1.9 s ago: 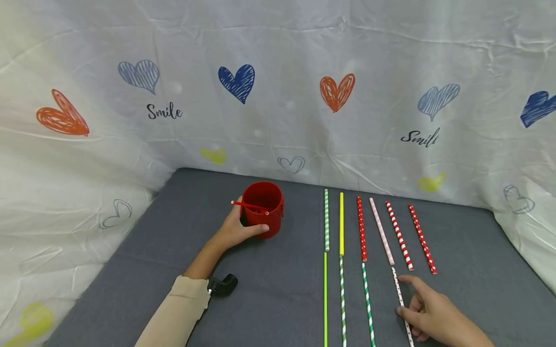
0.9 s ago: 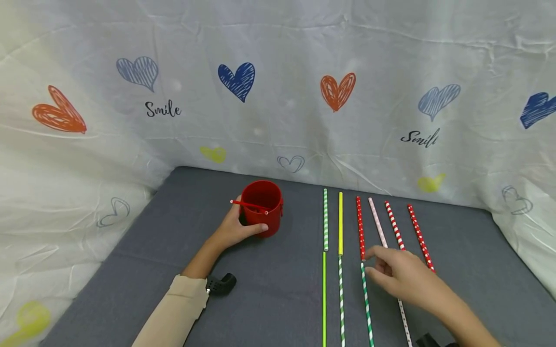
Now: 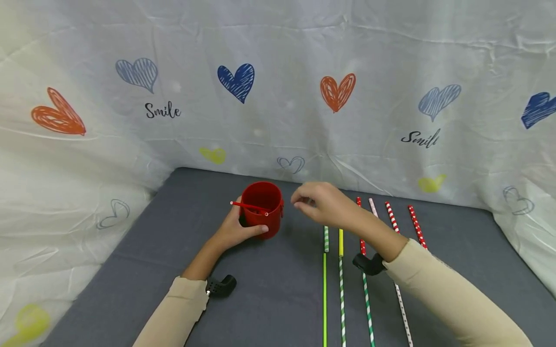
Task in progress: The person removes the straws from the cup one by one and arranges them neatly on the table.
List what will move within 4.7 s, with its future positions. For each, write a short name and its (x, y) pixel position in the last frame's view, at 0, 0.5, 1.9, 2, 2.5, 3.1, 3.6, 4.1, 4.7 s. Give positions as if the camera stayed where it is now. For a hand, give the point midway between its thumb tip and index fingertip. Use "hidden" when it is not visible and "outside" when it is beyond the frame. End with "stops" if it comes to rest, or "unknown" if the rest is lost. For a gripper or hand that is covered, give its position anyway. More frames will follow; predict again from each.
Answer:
solid red straw: (248, 206) (248, 206) (248, 201) (249, 200) (253, 191) (262, 176) (276, 163) (287, 163) (291, 188)
right hand: (292, 208) (260, 202) (255, 209) (254, 208) (254, 201) (259, 186) (269, 170) (279, 167) (285, 193)

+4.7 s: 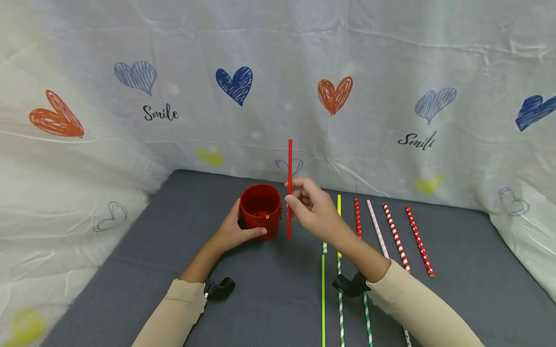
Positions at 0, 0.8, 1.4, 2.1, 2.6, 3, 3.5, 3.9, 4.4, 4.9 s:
solid red straw: (289, 190) (325, 211) (353, 224) (383, 242) (403, 257) (413, 272) (418, 289) (422, 304) (426, 317) (430, 318)
right hand: (283, 195) (318, 213) (347, 224) (377, 242) (397, 258) (406, 270) (411, 289) (416, 304) (422, 318) (426, 323)

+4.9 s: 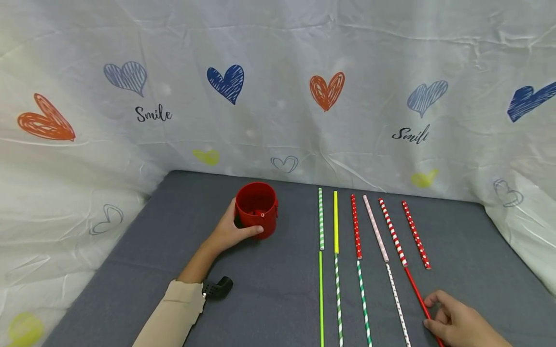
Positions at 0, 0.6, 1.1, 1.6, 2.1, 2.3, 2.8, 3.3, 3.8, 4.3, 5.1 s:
solid red straw: (261, 214) (261, 214) (261, 214) (261, 214) (261, 214) (261, 214) (261, 214) (261, 214) (261, 214) (263, 205) (283, 189)
right hand: (423, 316) (418, 311) (421, 296) (393, 253) (338, 226) (320, 221) (281, 213) (258, 216) (255, 218) (259, 213) (277, 191)

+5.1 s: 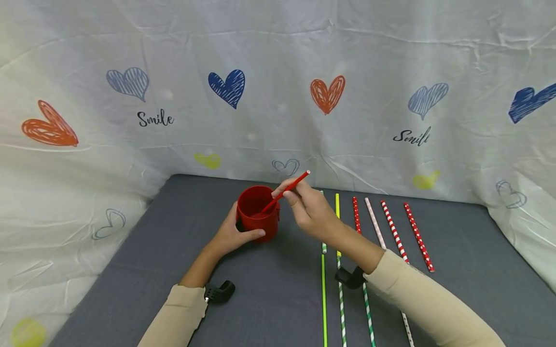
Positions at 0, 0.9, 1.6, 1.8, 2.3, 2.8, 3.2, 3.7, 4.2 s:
solid red straw: (284, 192) (311, 204) (325, 243) (331, 249) (355, 262) (379, 273) (408, 287) (437, 306) (454, 319)
right hand: (279, 194) (307, 196) (315, 222) (322, 227) (345, 239) (369, 248) (399, 263) (426, 282) (441, 297)

